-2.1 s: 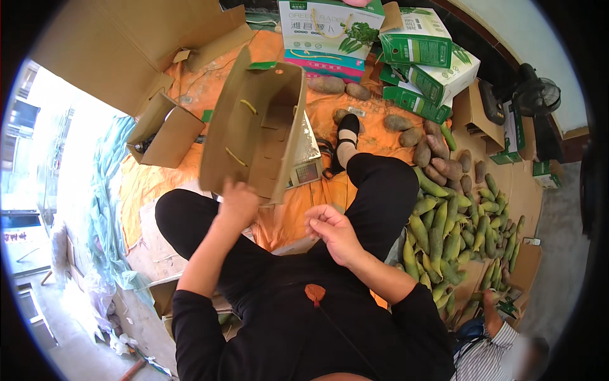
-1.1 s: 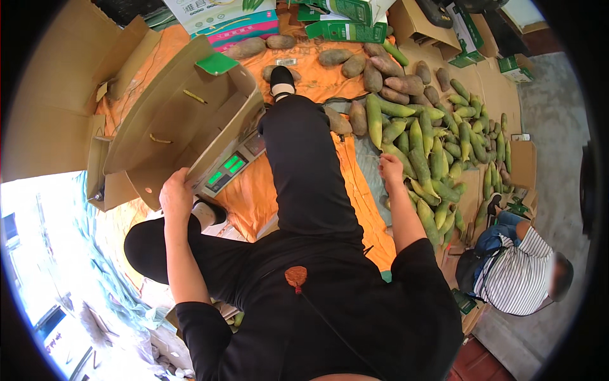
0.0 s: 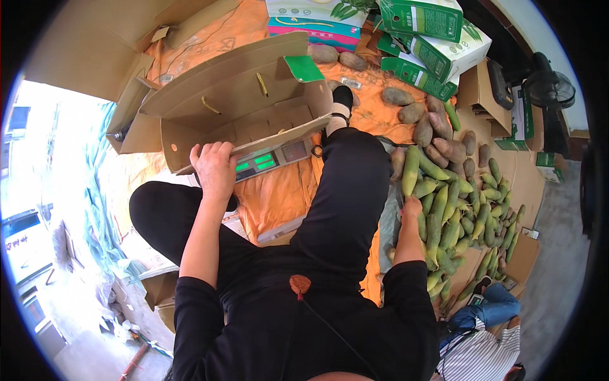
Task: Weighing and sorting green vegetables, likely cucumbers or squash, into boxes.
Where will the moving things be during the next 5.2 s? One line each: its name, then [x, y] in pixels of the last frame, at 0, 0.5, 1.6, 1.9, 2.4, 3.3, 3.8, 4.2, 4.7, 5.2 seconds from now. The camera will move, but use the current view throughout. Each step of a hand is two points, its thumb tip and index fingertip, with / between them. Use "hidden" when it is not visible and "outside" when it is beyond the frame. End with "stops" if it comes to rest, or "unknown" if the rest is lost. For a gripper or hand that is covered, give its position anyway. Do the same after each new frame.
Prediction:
tapered yellow-green radish: hidden [429, 167] [221, 135] [262, 127] stops
dark green radish: hidden hidden hidden hidden hidden [425, 219] [401, 108] [219, 121] [242, 123] [242, 123]
right hand: [408, 195]/[408, 196] [453, 158]/[454, 151] [222, 124]/[216, 121] [309, 89]/[303, 75] [430, 211]/[438, 203] [418, 232]/[434, 227] [400, 141]/[411, 106] [235, 132]/[227, 112] [238, 119]/[233, 103] [422, 176]/[425, 169]

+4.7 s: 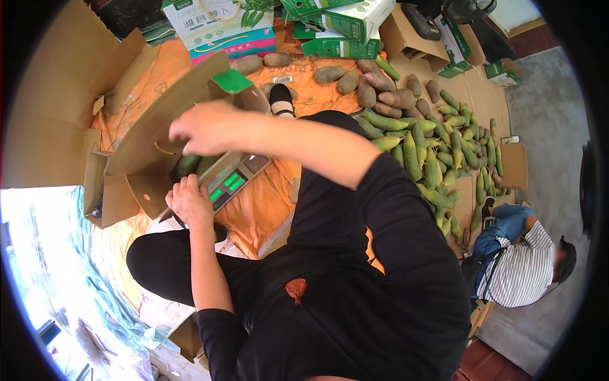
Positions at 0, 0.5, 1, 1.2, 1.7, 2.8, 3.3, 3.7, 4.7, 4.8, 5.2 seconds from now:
slender green radish with a pale tip: hidden hidden hidden hidden [391, 156] [214, 142] [217, 152] [220, 158] stops
plump green radish: hidden hidden hidden hidden hidden hidden hidden hidden [376, 130] [370, 118] [306, 55]
right hand: [191, 149]/[182, 137] [380, 132]/[381, 125] [379, 175]/[383, 162] [378, 181]/[383, 166] [386, 162]/[392, 150] [219, 146]/[207, 130] [355, 89]/[354, 77] [383, 144]/[387, 144] [370, 141]/[381, 128] [366, 129]/[374, 114] [310, 77]/[304, 38]

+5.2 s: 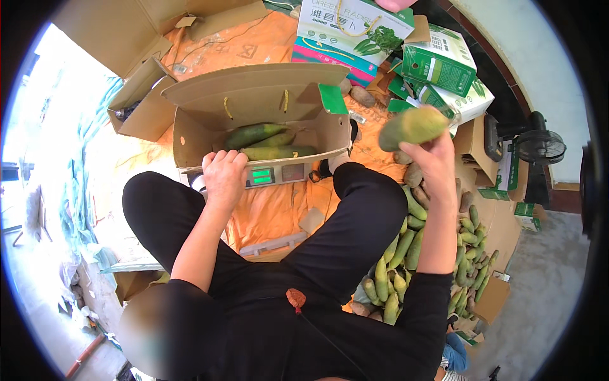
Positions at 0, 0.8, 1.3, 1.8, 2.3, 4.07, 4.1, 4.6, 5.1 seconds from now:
plump green radish: [413, 128] [299, 134] stops
left hand: [245, 168]/[242, 165] [248, 170]/[247, 161] [315, 195]/[323, 177] [416, 250]/[426, 229] [408, 250]/[412, 238] [322, 226]/[326, 216] [333, 239]/[337, 228] outside [396, 374]/[404, 364]

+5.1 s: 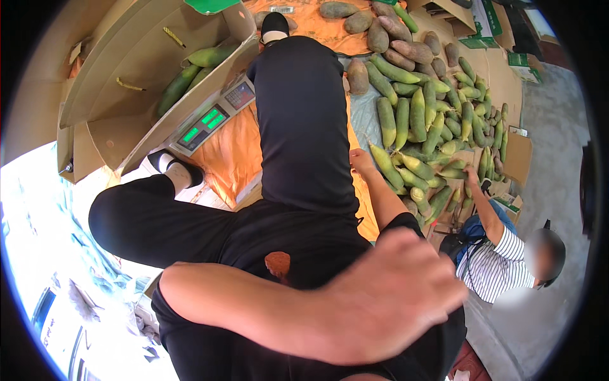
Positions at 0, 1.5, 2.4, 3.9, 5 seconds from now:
curved green radish with a long root: [385, 167] [385, 130] [133, 94] [169, 89] [169, 89]
long thick green radish: [386, 121] hidden hidden [385, 120] [365, 126]
left hand: [435, 312]/[443, 297] [164, 140]/[150, 130] [165, 139]/[150, 129] [157, 146]/[143, 136] [164, 145]/[149, 135]
right hand: [347, 156]/[346, 155] [400, 121]/[396, 115] outside [378, 140]/[397, 132] [353, 139]/[362, 132]

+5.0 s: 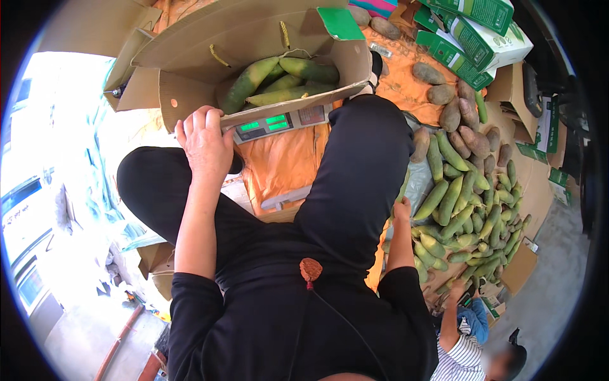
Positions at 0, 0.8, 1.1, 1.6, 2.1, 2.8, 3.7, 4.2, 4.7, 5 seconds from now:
open cardboard box with a green flap: [257, 67] [245, 69] [252, 66] [263, 60] [260, 61] [261, 65] [260, 68] [255, 65] stops
long thick green radish: [402, 189] [303, 39] [283, 83] stops
smooth light green radish: [431, 200] [431, 200] [431, 200] [431, 200] [432, 195] [420, 190] [414, 178] [439, 98] [229, 66] [241, 73]
right hand: [389, 198]/[399, 194] [346, 64]/[337, 25] [392, 80]/[397, 55] [397, 193]/[404, 188] [414, 207]/[428, 212] [413, 197]/[425, 202] [396, 192]/[400, 190] [437, 148]/[453, 109] [257, 69]/[230, 40] [318, 19]/outside

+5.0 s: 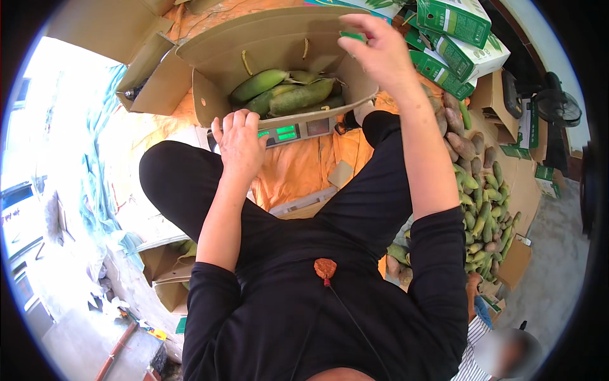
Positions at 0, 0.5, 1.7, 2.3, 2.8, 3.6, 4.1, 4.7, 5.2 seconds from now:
left hand: [262, 136]/[255, 117] [247, 123]/[239, 93] [205, 95]/[188, 84] [204, 95]/[185, 85] [203, 95]/[185, 86] [209, 90]/[200, 87] [214, 89]/[208, 88] [214, 91]/[203, 88] [211, 91]/[192, 91]
right hand: [344, 40]/[346, 21] [388, 47]/[388, 40] [372, 53]/[375, 50] [371, 38]/[372, 30] [439, 103]/[438, 100] [382, 62]/[377, 60] [352, 51]/[354, 54] [358, 47]/[358, 55] [362, 44]/[362, 55]

